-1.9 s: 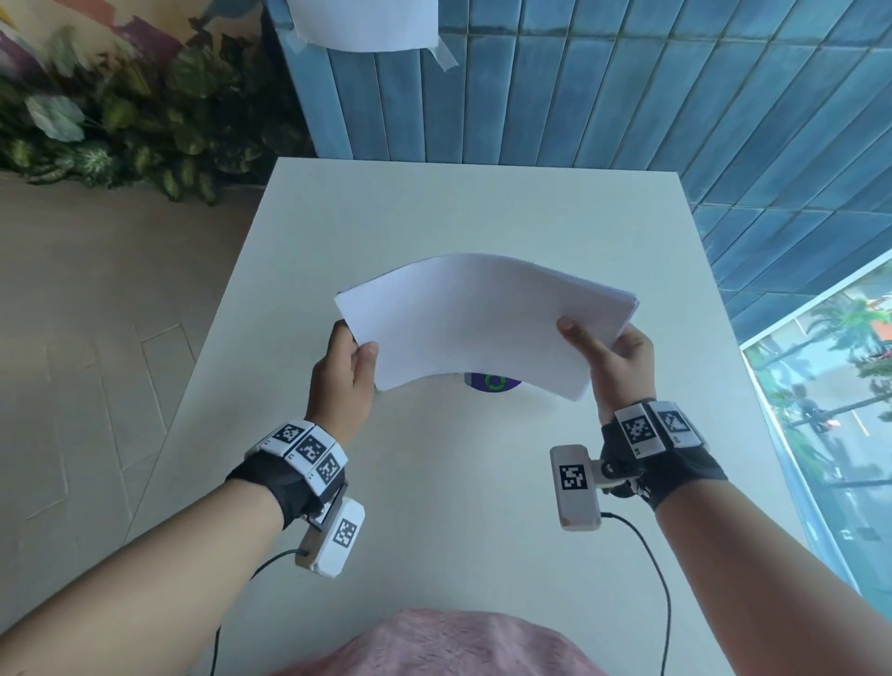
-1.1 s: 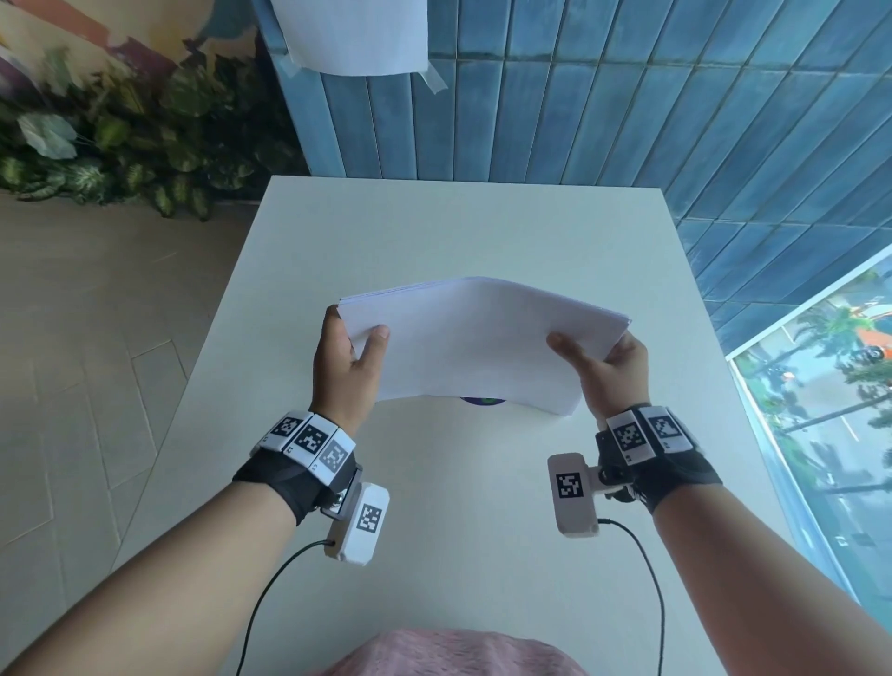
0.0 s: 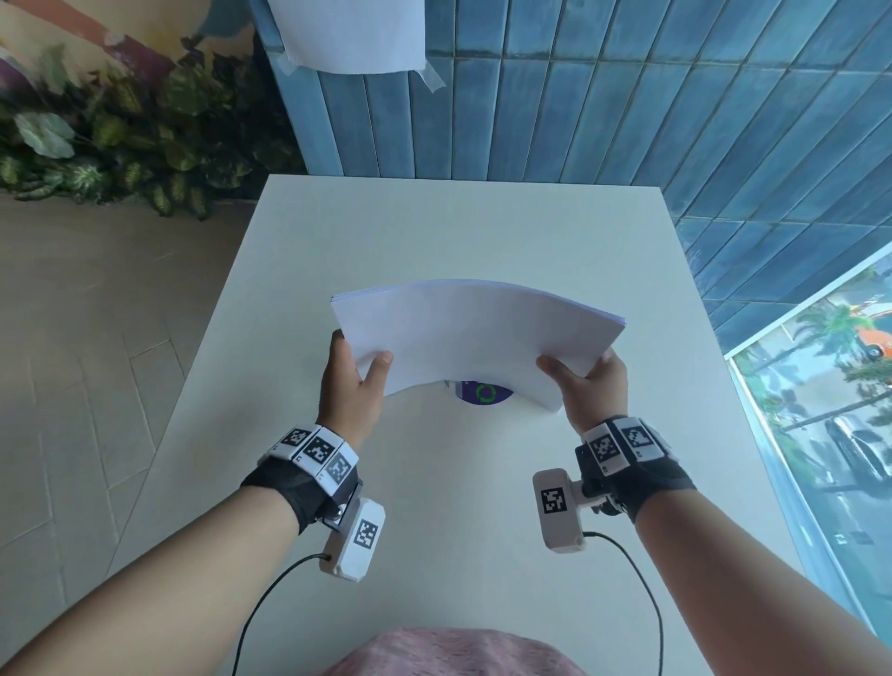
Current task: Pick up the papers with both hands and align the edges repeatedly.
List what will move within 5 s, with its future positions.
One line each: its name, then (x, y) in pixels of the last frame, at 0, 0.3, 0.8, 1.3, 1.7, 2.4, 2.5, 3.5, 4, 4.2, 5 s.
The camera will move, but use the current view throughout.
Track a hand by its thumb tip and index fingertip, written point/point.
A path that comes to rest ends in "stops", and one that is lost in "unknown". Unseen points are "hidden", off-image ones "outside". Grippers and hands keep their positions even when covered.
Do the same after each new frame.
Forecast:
stack of white paper: (474, 334) (469, 335) (468, 332) (439, 300) (454, 317) (491, 328) (492, 322) (480, 301) (485, 294) (484, 313) (481, 307)
left hand: (382, 352)/(366, 330) (374, 353)/(363, 336) (357, 325)/(354, 314) (368, 237)/(375, 228) (415, 232)/(426, 231) (416, 270)/(421, 255) (415, 258)/(424, 252) (408, 294)/(397, 280) (412, 313)/(403, 293) (417, 329)/(399, 306) (419, 313)/(403, 290)
right hand: (544, 359)/(557, 344) (544, 358)/(556, 345) (544, 365)/(554, 356) (539, 344)/(578, 363) (520, 283)/(511, 275) (564, 302)/(561, 291) (565, 299)/(562, 286) (549, 304)/(551, 296) (543, 321)/(553, 302) (535, 330)/(567, 311) (537, 330)/(548, 307)

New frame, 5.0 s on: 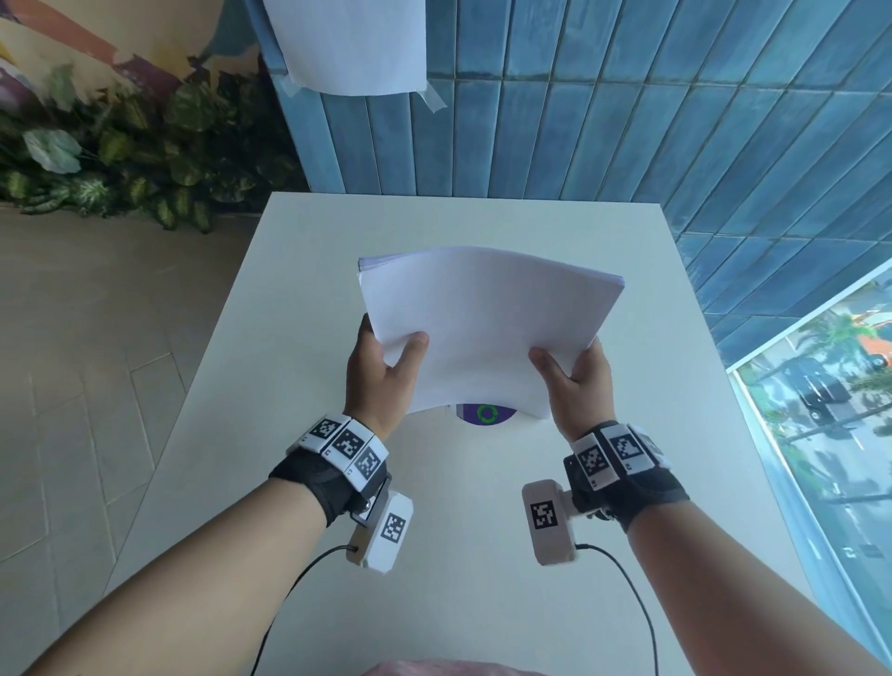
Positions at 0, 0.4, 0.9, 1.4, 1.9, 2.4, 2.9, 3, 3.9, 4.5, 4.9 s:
stack of white paper: (482, 329) (483, 317) (487, 324) (479, 321) (484, 328) (468, 343) (472, 346) (470, 344) (491, 345) (476, 342) (476, 333)
left hand: (419, 336)/(403, 311) (424, 327)/(402, 298) (425, 340)/(406, 312) (412, 350)/(396, 324) (408, 340)/(396, 314) (404, 323)/(400, 300) (422, 306)/(429, 293) (418, 313)/(419, 303) (400, 321)/(399, 302) (388, 337)/(388, 321) (389, 335)/(386, 321)
right hand: (538, 352)/(550, 328) (540, 341)/(550, 319) (539, 353)/(552, 329) (538, 360)/(546, 336) (527, 375)/(547, 368) (520, 391)/(559, 382) (529, 307)/(530, 303) (534, 312)/(536, 308) (575, 323)/(579, 319) (557, 341)/(560, 332) (560, 343)/(583, 358)

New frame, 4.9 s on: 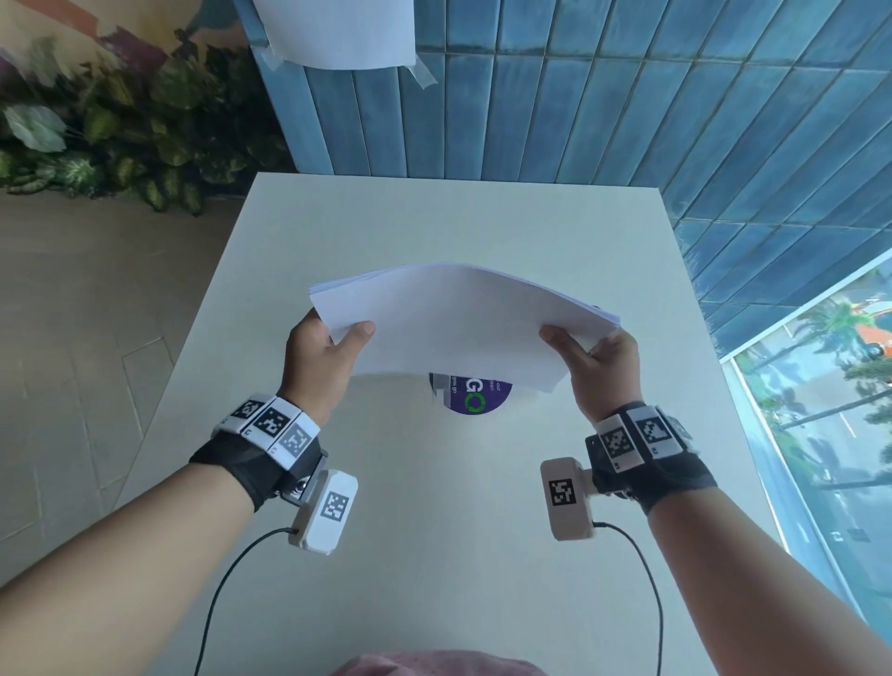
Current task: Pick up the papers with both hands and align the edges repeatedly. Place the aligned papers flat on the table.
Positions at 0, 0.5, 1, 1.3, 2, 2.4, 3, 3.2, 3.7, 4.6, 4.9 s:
stack of white paper: (460, 322) (461, 337) (488, 320) (512, 323) (480, 314) (468, 390) stops
left hand: (371, 323)/(368, 308) (377, 351)/(367, 356) (373, 330)/(348, 311) (442, 304)/(427, 250) (419, 304)/(420, 297) (430, 368)/(424, 367) (438, 363)/(406, 368) (435, 363)/(420, 371) (419, 365)/(401, 368) (379, 369)/(385, 355) (382, 370)/(389, 360)
right hand: (547, 332)/(570, 348) (537, 359)/(541, 350) (570, 281)/(568, 269) (565, 273)/(583, 278) (571, 309)/(655, 247) (523, 391)/(538, 378) (523, 384)/(532, 373) (522, 384)/(533, 374) (519, 385)/(543, 373) (541, 378)/(546, 377) (541, 380)/(540, 385)

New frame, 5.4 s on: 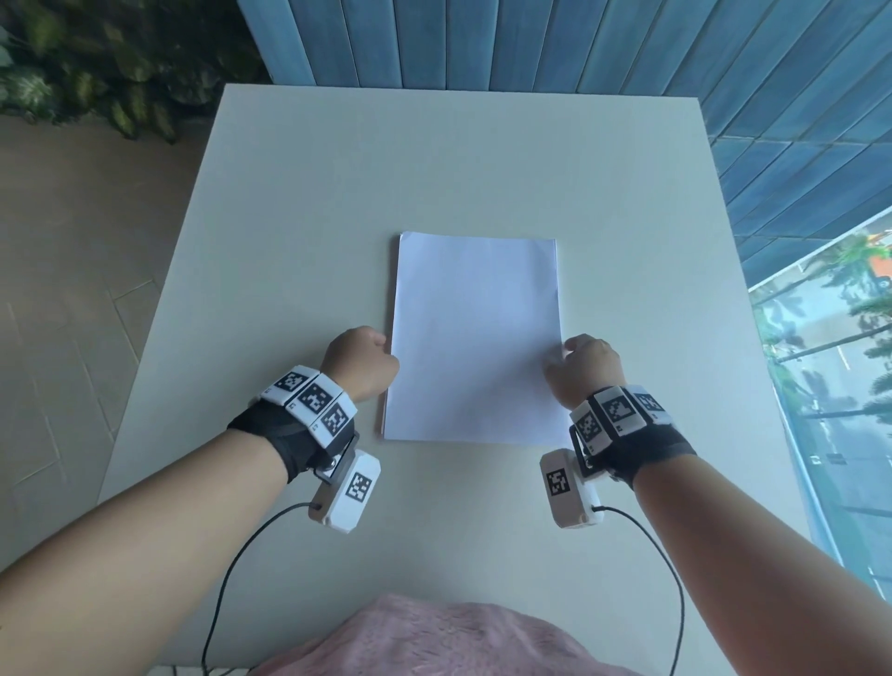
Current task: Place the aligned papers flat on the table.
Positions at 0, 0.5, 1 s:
left hand: (383, 362)/(381, 340) (388, 399)/(386, 382) (395, 433)/(401, 403)
right hand: (557, 347)/(567, 345) (556, 385)/(553, 384) (546, 407)/(553, 389)

